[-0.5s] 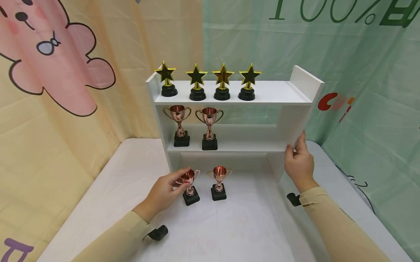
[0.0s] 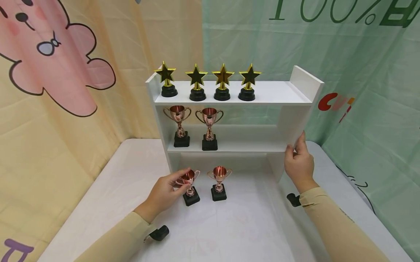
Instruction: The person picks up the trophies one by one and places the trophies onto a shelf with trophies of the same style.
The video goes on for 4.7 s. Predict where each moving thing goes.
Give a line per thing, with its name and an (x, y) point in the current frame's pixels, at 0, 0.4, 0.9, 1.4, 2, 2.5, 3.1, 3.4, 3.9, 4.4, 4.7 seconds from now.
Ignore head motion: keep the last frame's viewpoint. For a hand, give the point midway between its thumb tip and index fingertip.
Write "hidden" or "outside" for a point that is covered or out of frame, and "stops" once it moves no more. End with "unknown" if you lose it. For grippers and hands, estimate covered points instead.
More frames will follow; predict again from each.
bronze cup trophy with black base: (190, 187) (190, 187) (190, 187) (189, 187) (190, 187) (189, 187) (187, 181) (186, 176) (190, 168) (199, 160) (207, 155)
left hand: (188, 179) (188, 179) (189, 179) (189, 179) (188, 179) (188, 179) (186, 172) (185, 167) (189, 157) (199, 148) (208, 144)

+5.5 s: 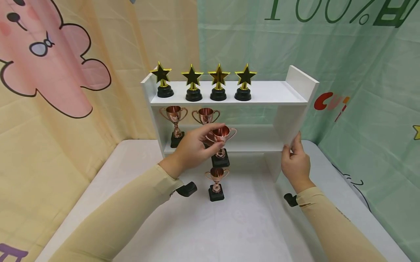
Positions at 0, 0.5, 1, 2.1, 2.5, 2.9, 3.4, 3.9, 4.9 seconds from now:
bronze cup trophy with black base: (220, 146) (228, 142) (232, 136) (235, 132) (236, 132) stops
left hand: (223, 135) (231, 129) (235, 123) (236, 118) (238, 118) (239, 117) stops

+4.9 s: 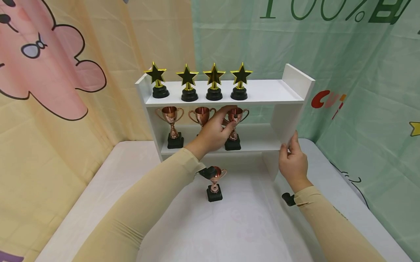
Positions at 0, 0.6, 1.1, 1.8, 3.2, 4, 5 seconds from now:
left hand: (236, 114) (236, 114) (238, 114) (235, 116) (218, 144) (215, 161) (215, 172)

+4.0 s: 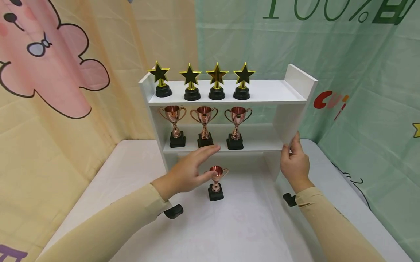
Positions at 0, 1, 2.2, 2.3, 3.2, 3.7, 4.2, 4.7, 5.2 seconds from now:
left hand: (217, 160) (217, 171) stops

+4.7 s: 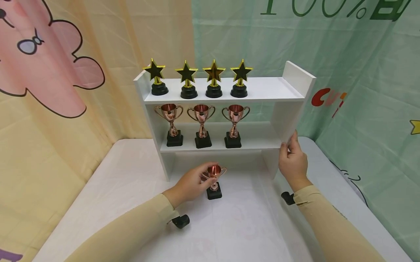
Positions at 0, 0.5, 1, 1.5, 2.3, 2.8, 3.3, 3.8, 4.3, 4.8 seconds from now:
bronze cup trophy with black base: (214, 182) (215, 182) (219, 180) (223, 177) (239, 167) (247, 158) (253, 149) (257, 141) (261, 135) (264, 134)
left hand: (217, 173) (218, 172) (221, 170) (226, 167) (243, 155) (252, 145) (259, 134) (264, 128) (266, 121) (270, 118)

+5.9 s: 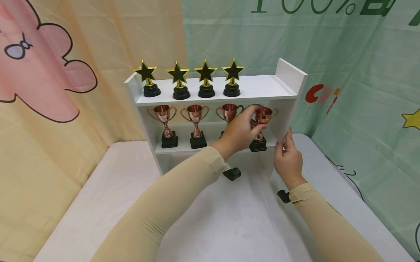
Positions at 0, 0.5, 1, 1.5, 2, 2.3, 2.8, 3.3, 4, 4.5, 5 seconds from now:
left hand: (265, 116) (268, 116) (267, 114) (267, 112) (267, 112) (267, 111) (266, 111) (264, 112) (262, 112) (260, 119) (255, 133)

